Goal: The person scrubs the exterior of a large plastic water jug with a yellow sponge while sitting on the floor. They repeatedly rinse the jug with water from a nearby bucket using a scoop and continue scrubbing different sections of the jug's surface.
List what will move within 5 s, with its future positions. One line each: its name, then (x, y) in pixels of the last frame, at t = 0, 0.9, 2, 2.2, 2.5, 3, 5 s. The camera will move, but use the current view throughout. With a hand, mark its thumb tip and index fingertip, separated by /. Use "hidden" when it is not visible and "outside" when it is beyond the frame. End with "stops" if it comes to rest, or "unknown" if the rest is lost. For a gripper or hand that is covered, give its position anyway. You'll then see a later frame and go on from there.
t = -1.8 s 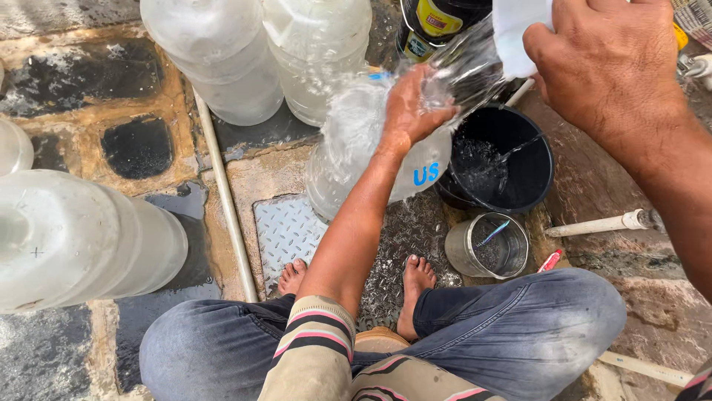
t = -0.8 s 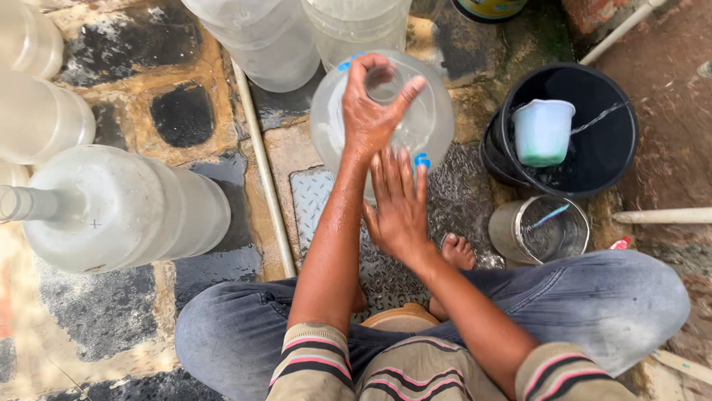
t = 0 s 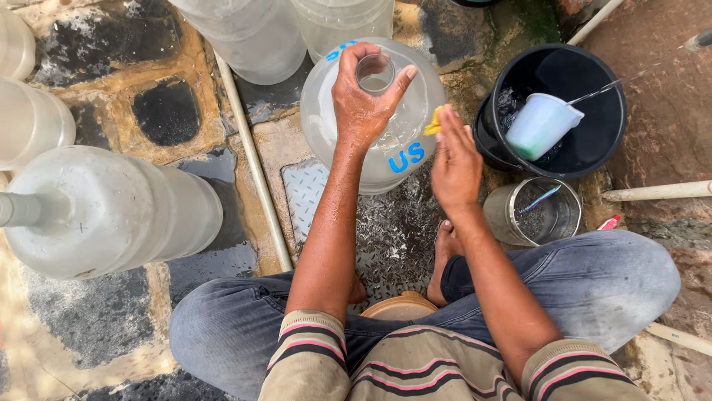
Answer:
large clear water jug with blue lettering: (373, 117) (388, 117) (351, 136) (351, 132) (357, 133) (375, 148) (488, 11)
yellow sponge: (434, 121) (417, 130) (352, 70) (357, 168) (368, 78) (355, 80) outside
left hand: (412, 72)/(378, 51) (427, 79)/(400, 57) (304, 118)/(262, 98) (295, 110)/(253, 94) (303, 112)/(261, 93) (369, 124)/(332, 92) (387, 131)/(374, 102)
right hand: (432, 139)/(434, 113) (420, 148)/(426, 110) (362, 90)/(354, 60) (357, 191)/(361, 143) (383, 108)/(374, 74) (366, 102)/(357, 72) outside

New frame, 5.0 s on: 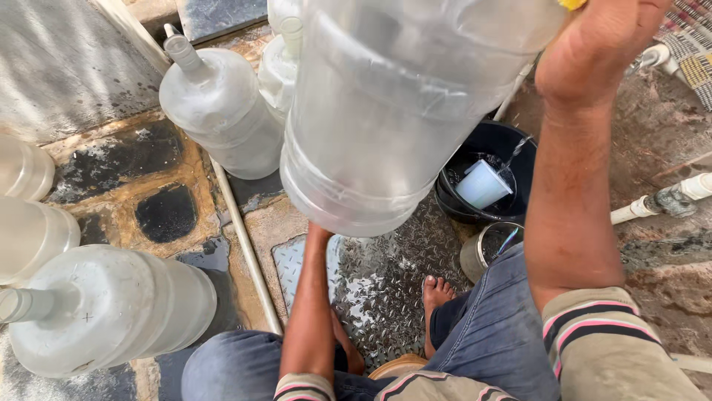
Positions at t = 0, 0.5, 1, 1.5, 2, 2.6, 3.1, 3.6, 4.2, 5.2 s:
large clear water jug with blue lettering: (395, 100) (314, 83) (251, 144) (331, 126) (300, 130) (351, 182) (350, 172) (352, 172) (341, 161) (367, 167)
yellow sponge: (572, 4) hidden hidden hidden hidden (398, 134) (308, 152) (345, 119) (374, 115) (346, 112)
left hand: (352, 195)/(339, 175) (363, 156)/(356, 142) (329, 176)/(327, 164) (333, 156)/(338, 143) (329, 173)/(338, 160) (292, 193)/(280, 167) (324, 185)/(287, 156) (325, 184)/(291, 154) (339, 182)/(322, 175) (352, 189)/(347, 181)
right hand: outside (366, 172)/(356, 177) (361, 171)/(350, 175) (363, 172)/(351, 175) (372, 170)/(359, 169) (408, 139)/(398, 129) (332, 172)/(321, 142) (349, 127)/(344, 114) (384, 120)/(379, 112) (360, 137)/(352, 119)

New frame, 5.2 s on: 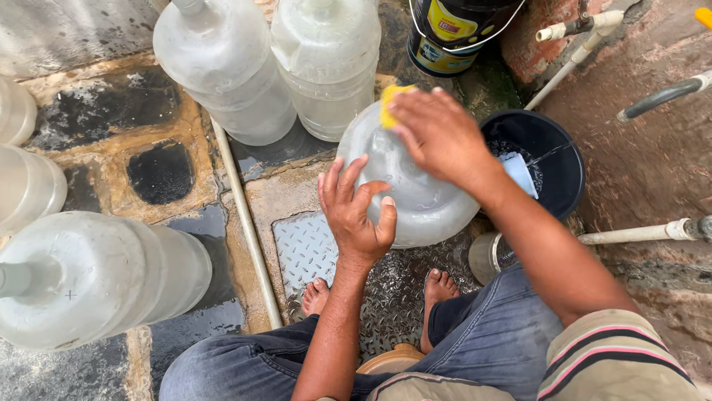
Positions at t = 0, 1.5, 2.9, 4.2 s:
large clear water jug with blue lettering: (409, 176) (409, 158) (428, 173) (393, 156)
yellow sponge: (393, 105) (372, 139) (370, 123) (453, 119)
left hand: (388, 201)/(384, 190) (430, 239)/(429, 192) (419, 212)/(405, 188) (406, 204)/(375, 180)
right hand: (405, 137)/(397, 114) (388, 136)/(379, 129) (382, 134)/(373, 119) (432, 132)/(449, 93)

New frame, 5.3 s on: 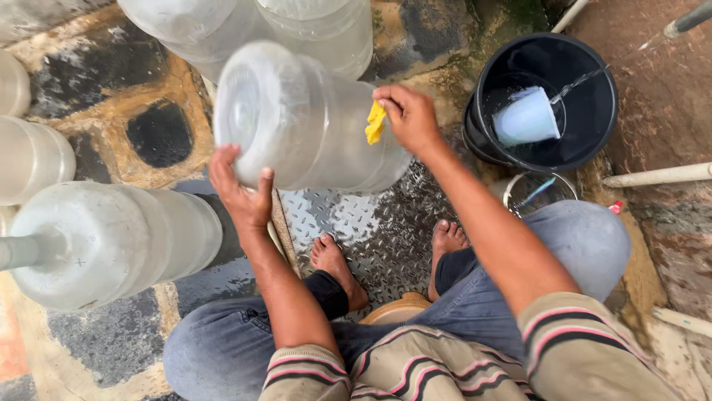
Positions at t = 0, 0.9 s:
large clear water jug with blue lettering: (309, 123) (354, 132)
left hand: (278, 169)/(242, 151) (311, 169)/(266, 165)
right hand: (382, 105)/(377, 93) (365, 147)/(357, 135)

